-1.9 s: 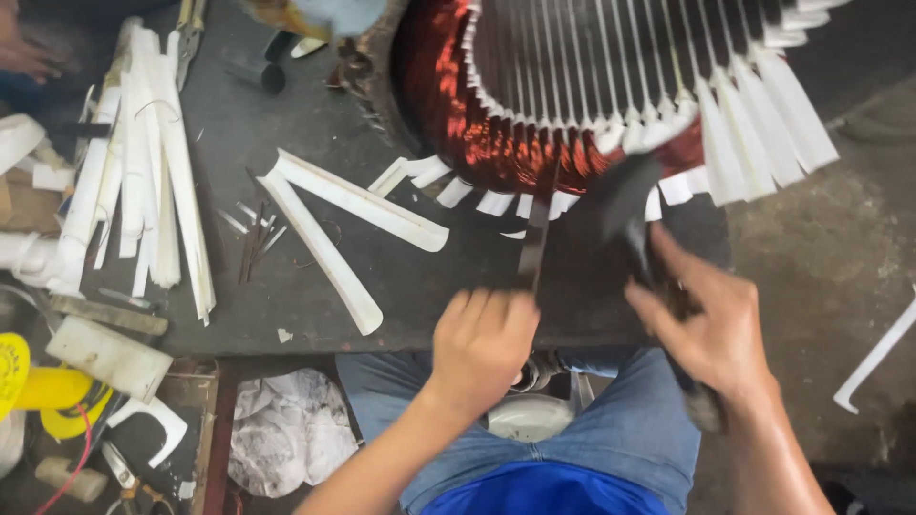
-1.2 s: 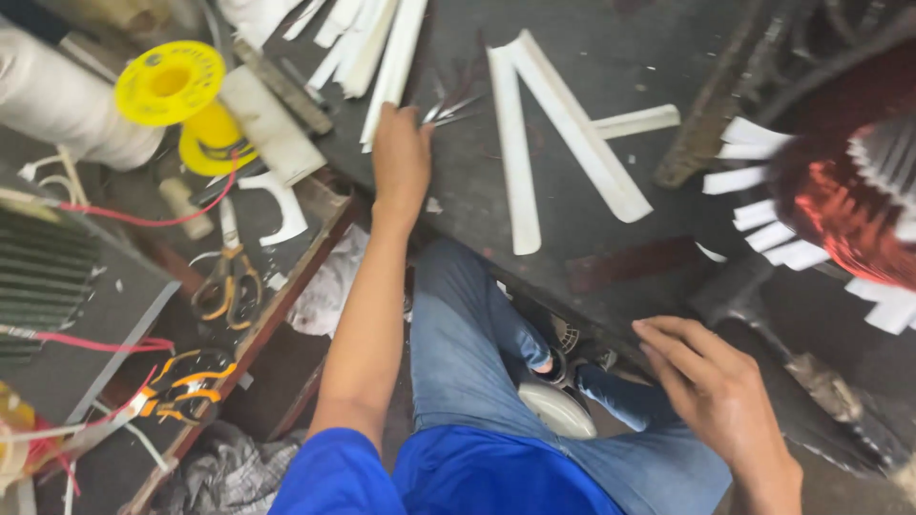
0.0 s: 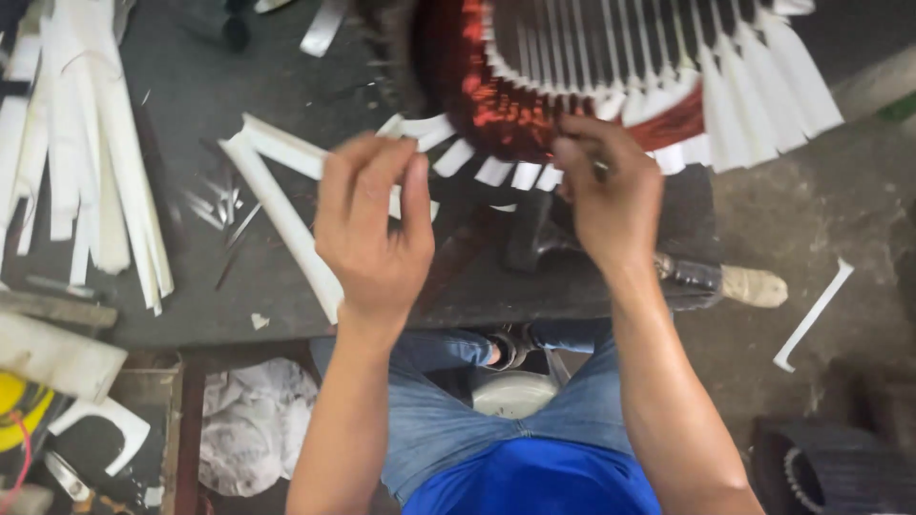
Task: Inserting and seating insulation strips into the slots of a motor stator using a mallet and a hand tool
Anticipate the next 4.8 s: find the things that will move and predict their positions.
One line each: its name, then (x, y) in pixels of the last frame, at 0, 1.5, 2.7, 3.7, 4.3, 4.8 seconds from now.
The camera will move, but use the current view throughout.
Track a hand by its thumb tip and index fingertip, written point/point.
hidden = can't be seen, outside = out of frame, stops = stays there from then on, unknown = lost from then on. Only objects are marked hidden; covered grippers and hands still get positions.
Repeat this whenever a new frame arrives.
left hand: (420, 156)/(416, 141) (487, 108)/(477, 66) (489, 92)/(481, 31) (487, 106)/(494, 48) (480, 138)/(469, 68) (237, 291)/(237, 277)
right hand: (565, 143)/(567, 121) (530, 88)/(527, 69) (530, 88)/(529, 98) (548, 74)/(542, 83) (530, 152)/(540, 111) (338, 294)/(341, 291)

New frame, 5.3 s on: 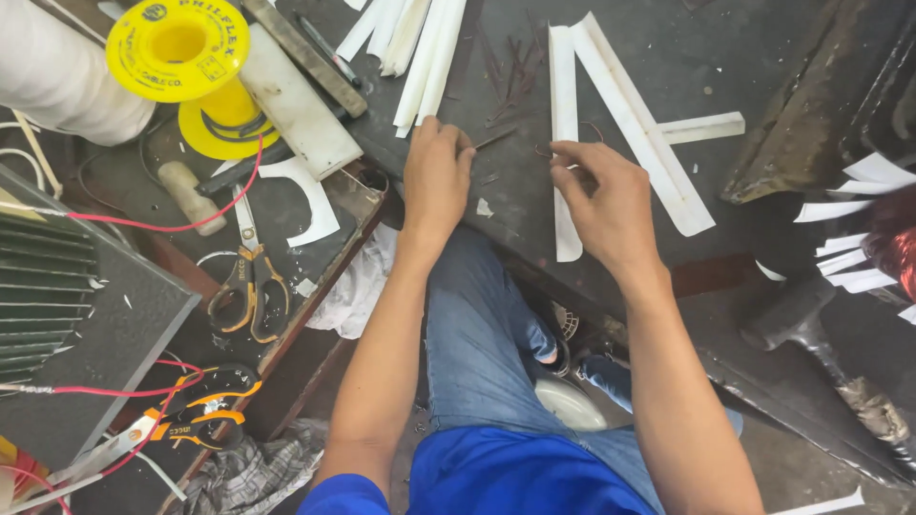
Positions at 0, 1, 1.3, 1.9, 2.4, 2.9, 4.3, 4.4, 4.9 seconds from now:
thin dark slot wedge strip: (551, 156) outside outside outside outside outside hidden hidden hidden
short dark insulation strip: (490, 140) (576, 199) stops
left hand: (468, 148)/(466, 148) outside outside (787, 79)/outside outside/(891, 117) (914, 210)/(909, 124) outside outside outside
right hand: (557, 168)/(552, 146) outside outside outside outside outside outside outside outside

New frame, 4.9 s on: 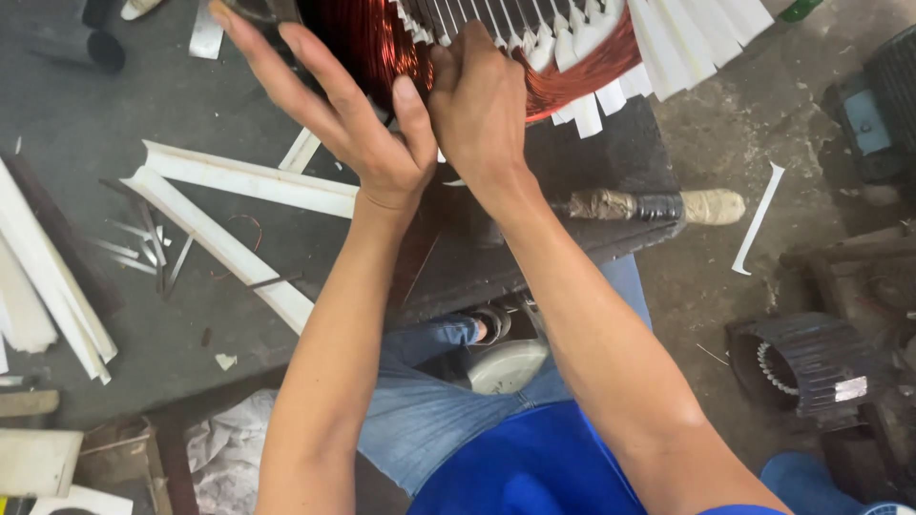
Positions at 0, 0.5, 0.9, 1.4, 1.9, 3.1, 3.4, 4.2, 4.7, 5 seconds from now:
black rubber mallet with taped handle: (601, 205) (601, 205) (601, 205) (610, 211) (686, 275) (636, 347) (639, 350) (632, 317) (644, 339) (640, 329)
flat dark brown bar tool: (415, 257) (415, 257) (415, 257) (424, 245) (413, 240) (499, 195) (504, 196) (498, 194) (496, 189) (497, 186)
left hand: (395, 81)/(289, 34) (390, 88)/(287, 35) (384, 104)/(299, 61) (474, 217)/(453, 222) (429, 258)/(392, 232) (487, 159)/(471, 100) (492, 158)/(474, 98) (484, 149)/(483, 106) (485, 148)/(482, 97) (488, 145)/(484, 94)
right hand: (444, 49)/(456, 66) (444, 47)/(455, 59) (448, 48)/(472, 82) (566, 223)/(564, 192) (683, 294)/(660, 258) (595, 414)/(575, 373) (604, 432)/(573, 385) (587, 376)/(561, 318) (592, 414)/(562, 356) (585, 398)/(556, 337)

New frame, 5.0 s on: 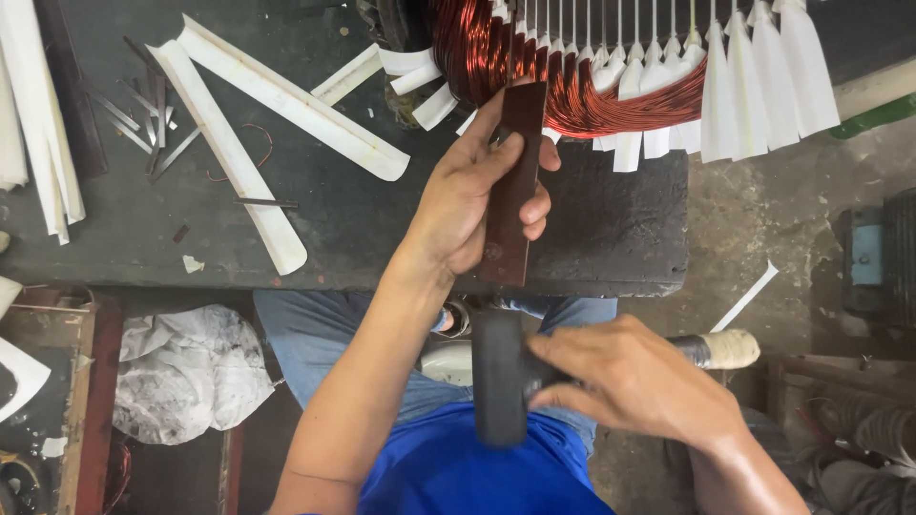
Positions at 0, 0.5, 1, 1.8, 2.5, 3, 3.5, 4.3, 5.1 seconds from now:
black rubber mallet with taped handle: (601, 365) (611, 382) (611, 328) (622, 340) (641, 364) (626, 333) (641, 314) (644, 297) (640, 344)
flat dark brown bar tool: (515, 183) (515, 183) (518, 171) (524, 157) (528, 144) (534, 133) (535, 115) stops
left hand: (523, 138)/(537, 87) (521, 132)/(537, 89) (525, 120)/(547, 85) (527, 103)/(547, 78) (530, 93)/(552, 78) (528, 85)/(554, 80) (530, 78)/(559, 77) (525, 73)/(558, 69) (528, 74)/(558, 69)
right hand: (527, 411)/(520, 346) (538, 427)/(525, 362) (537, 368)/(541, 303) (570, 378)/(558, 309) (558, 421)/(546, 347) (566, 381)/(553, 319) (582, 358)/(570, 285) (592, 332)/(578, 269) (580, 413)/(564, 332)

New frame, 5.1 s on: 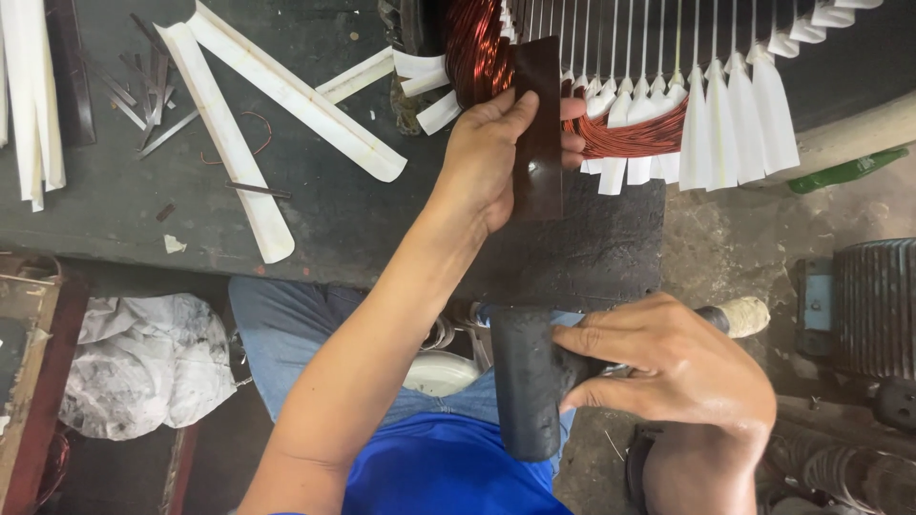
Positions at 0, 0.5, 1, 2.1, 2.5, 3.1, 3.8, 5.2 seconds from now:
black rubber mallet with taped handle: (623, 352) (627, 336) (615, 295) (621, 290) (628, 318) (649, 295) (656, 248) (648, 155)
flat dark brown bar tool: (537, 129) (538, 132) (538, 123) (540, 118) (541, 115) (428, 258) (405, 250) (539, 45)
left hand: (534, 95)/(561, 95) (535, 95)/(562, 96) (534, 87)/(565, 93) (536, 83)/(567, 85) (537, 81)/(565, 84) (453, 244)/(436, 214) (447, 297)/(419, 228) (497, 123)/(511, 147)
right hand: (563, 416)/(552, 337) (569, 384)/(549, 315) (564, 327)/(562, 258) (572, 322)/(576, 254) (578, 364)/(576, 294) (565, 297)/(565, 258) (577, 235)/(580, 225) (632, 165)/(672, 83)

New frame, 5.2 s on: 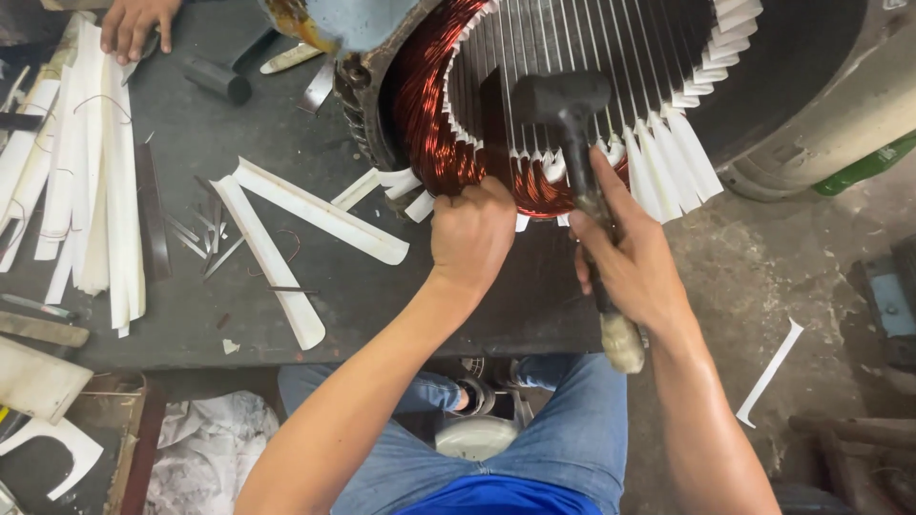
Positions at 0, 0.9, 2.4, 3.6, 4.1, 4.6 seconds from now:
black rubber mallet with taped handle: (590, 207) (565, 176) (583, 312) (509, 266) (590, 300) (572, 305)
flat dark brown bar tool: (497, 136) (494, 133) (438, 282) stops
left hand: (473, 202)/(488, 219) (484, 200)/(487, 209) (410, 335)/(396, 353) (379, 311)/(382, 333) (365, 311)/(368, 314) (235, 326)/(238, 318)
right hand: (576, 218)/(595, 149) (558, 177)/(562, 121) (531, 310)/(529, 273) (525, 240)/(489, 262) (570, 291)/(567, 289) (509, 318)/(503, 307)

